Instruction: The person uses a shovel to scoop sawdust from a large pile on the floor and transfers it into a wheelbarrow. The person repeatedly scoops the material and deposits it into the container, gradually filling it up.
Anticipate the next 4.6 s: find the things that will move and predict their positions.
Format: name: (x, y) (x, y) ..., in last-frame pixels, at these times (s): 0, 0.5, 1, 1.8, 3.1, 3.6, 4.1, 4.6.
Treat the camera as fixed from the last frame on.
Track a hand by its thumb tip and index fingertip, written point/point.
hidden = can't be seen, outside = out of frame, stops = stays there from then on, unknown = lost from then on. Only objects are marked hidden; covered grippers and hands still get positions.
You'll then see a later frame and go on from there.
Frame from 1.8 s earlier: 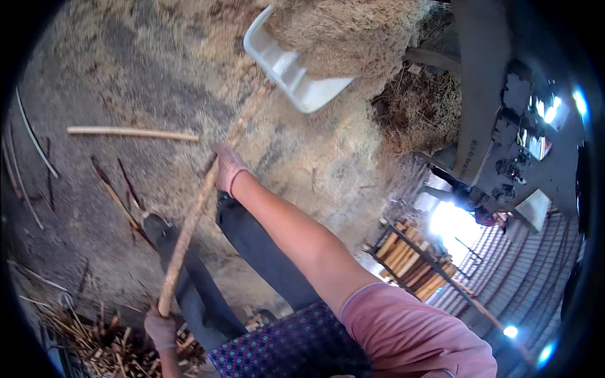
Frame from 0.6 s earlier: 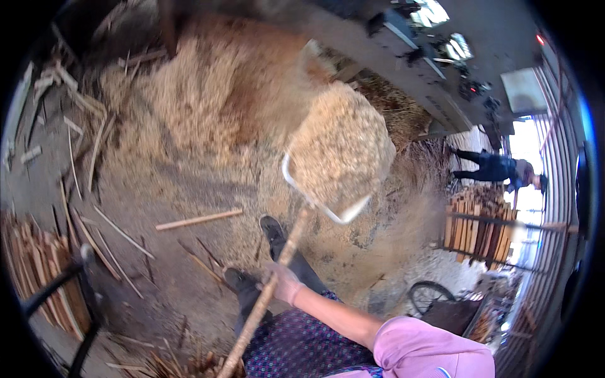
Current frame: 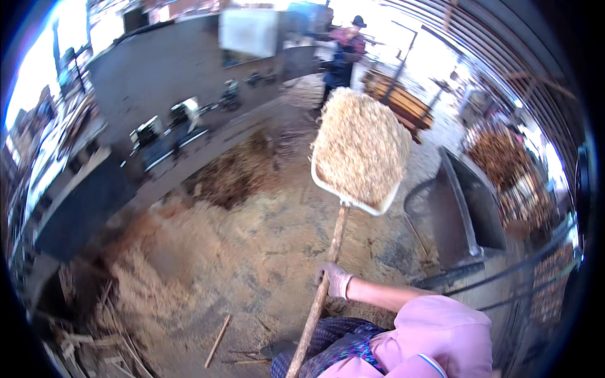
white scoop shovel with wooden handle: (342, 215) (457, 162) (457, 211) (299, 244) (165, 285) (166, 284) (189, 300) (247, 298)
left hand: outside (348, 279)/(345, 261) (371, 272)/(371, 258) outside outside (250, 377)/(245, 377) outside outside
right hand: (317, 267)/(320, 272) (431, 173)/(429, 178) (452, 219)/(447, 222) (298, 270)/(301, 277) (181, 316)/(184, 316) (180, 309)/(183, 310) (207, 331)/(210, 333) (260, 337)/(264, 338)

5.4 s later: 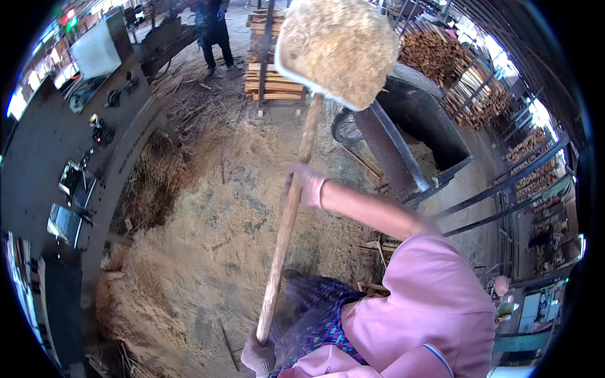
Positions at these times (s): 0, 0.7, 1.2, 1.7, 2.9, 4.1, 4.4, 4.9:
white scoop shovel with wooden handle: (314, 113) (389, 143) (339, 130) (229, 244) (147, 200) (157, 170) (149, 183) (146, 238)
left hand: (266, 341)/(255, 333) (282, 256)/(276, 241) (286, 317)/(283, 311) outside (165, 301)/(175, 306) (147, 259)/(154, 262) (139, 274)/(150, 275) (151, 366)/(159, 366)
right hand: (286, 170)/(291, 174) (386, 145)/(386, 156) (328, 175)/(329, 184) (250, 275)/(253, 276) (170, 214)/(173, 217) (179, 181)/(184, 184) (171, 200)/(175, 203) (151, 286)/(155, 290)

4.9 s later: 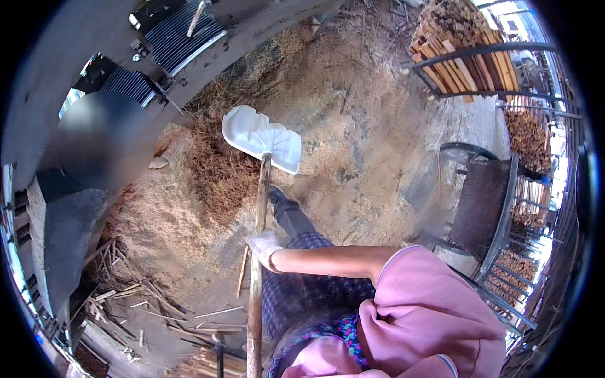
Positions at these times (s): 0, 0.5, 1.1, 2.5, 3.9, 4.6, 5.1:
white scoop shovel with wooden handle: (265, 172) (354, 144) (399, 159) (355, 115) (379, 94) (389, 156) (384, 221)
left hand: (273, 363)/(265, 353) (306, 338)/(299, 325) (394, 324)/(379, 314) (431, 221)/(424, 221) (405, 243)/(392, 244) (431, 307)/(420, 311) (467, 277)/(461, 281)
right hand: (250, 241)/(253, 244) (324, 187)/(324, 190) (373, 190)/(373, 194) (375, 153)/(376, 154) (374, 128)/(376, 130) (399, 200)/(400, 202) (406, 245)/(408, 246)

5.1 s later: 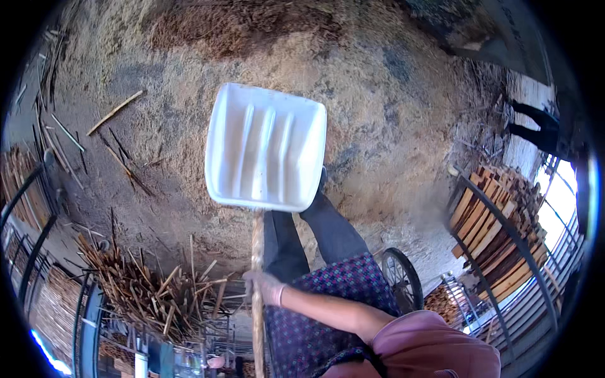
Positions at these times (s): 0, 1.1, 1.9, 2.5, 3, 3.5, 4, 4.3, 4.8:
white scoop shovel with wooden handle: (258, 219) (298, 64) (317, 79) (319, 175) (316, 151) (338, 63) (260, 242) (277, 299) (258, 133)
left hand: outside/(257, 377) (246, 253)/(238, 245) (265, 271)/(258, 263) (198, 348)/(191, 340) (116, 188)/(116, 179) (124, 29)/(133, 22) (141, 41)/(144, 29) (158, 92)/(171, 81) (108, 95)/(118, 89)
right hand: (245, 275)/(246, 278) (260, 116)/(263, 117) (291, 128)/(291, 132) (263, 243)/(263, 238) (251, 156)/(252, 160) (283, 41)/(277, 45) (316, 234)/(309, 224) (307, 291)/(295, 280) (234, 133)/(240, 122)

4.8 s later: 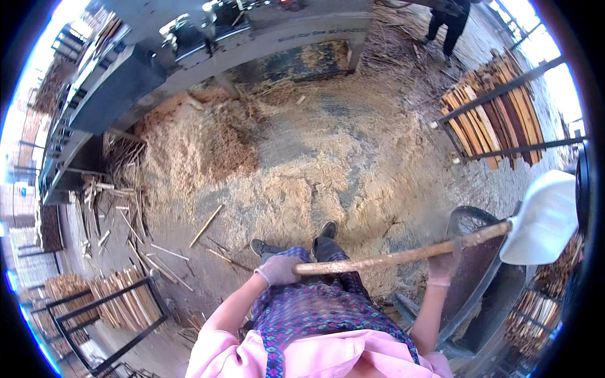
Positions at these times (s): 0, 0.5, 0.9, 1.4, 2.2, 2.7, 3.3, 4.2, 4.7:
white scoop shovel with wooden handle: (490, 232) (308, 205) (245, 246) (232, 174) (234, 169) (260, 194) (406, 242) (525, 322) (523, 337)
left hand: (298, 275)/(300, 265) (240, 344)/(236, 339) (251, 359)/(247, 358) (267, 290)/(263, 288) (271, 292)/(265, 286) (263, 327)/(256, 322) (266, 359)/(265, 350) (437, 356)/(452, 341) (426, 339)/(426, 333)
right hand: (458, 241)/(449, 234) (296, 227)/(295, 235) (250, 281)/(253, 284) (239, 202)/(241, 204) (240, 201)/(242, 204) (255, 230)/(257, 231) (355, 274)/(355, 280) (524, 301)/(521, 298) (510, 317)/(505, 322)

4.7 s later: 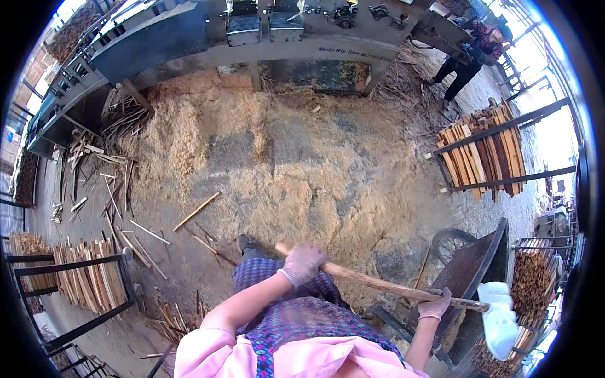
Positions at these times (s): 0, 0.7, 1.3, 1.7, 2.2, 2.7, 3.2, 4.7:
white scoop shovel with wooden handle: (469, 304) (261, 168) (177, 94) (190, 105) (191, 138) (181, 120) (184, 116) (174, 155)
left hand: (319, 265)/(320, 259) (134, 253)/(133, 251) (90, 171)/(89, 167) (107, 190)/(105, 190) (99, 228)/(98, 227) (102, 195)/(101, 193) (91, 196)/(91, 194) (107, 276)/(108, 274)
right hand: (449, 288)/(442, 295) (228, 194)/(227, 197) (168, 121)/(167, 123) (179, 133)/(178, 136) (171, 169)/(170, 172) (182, 146)/(181, 149) (170, 145)/(169, 148) (170, 186)/(168, 189)

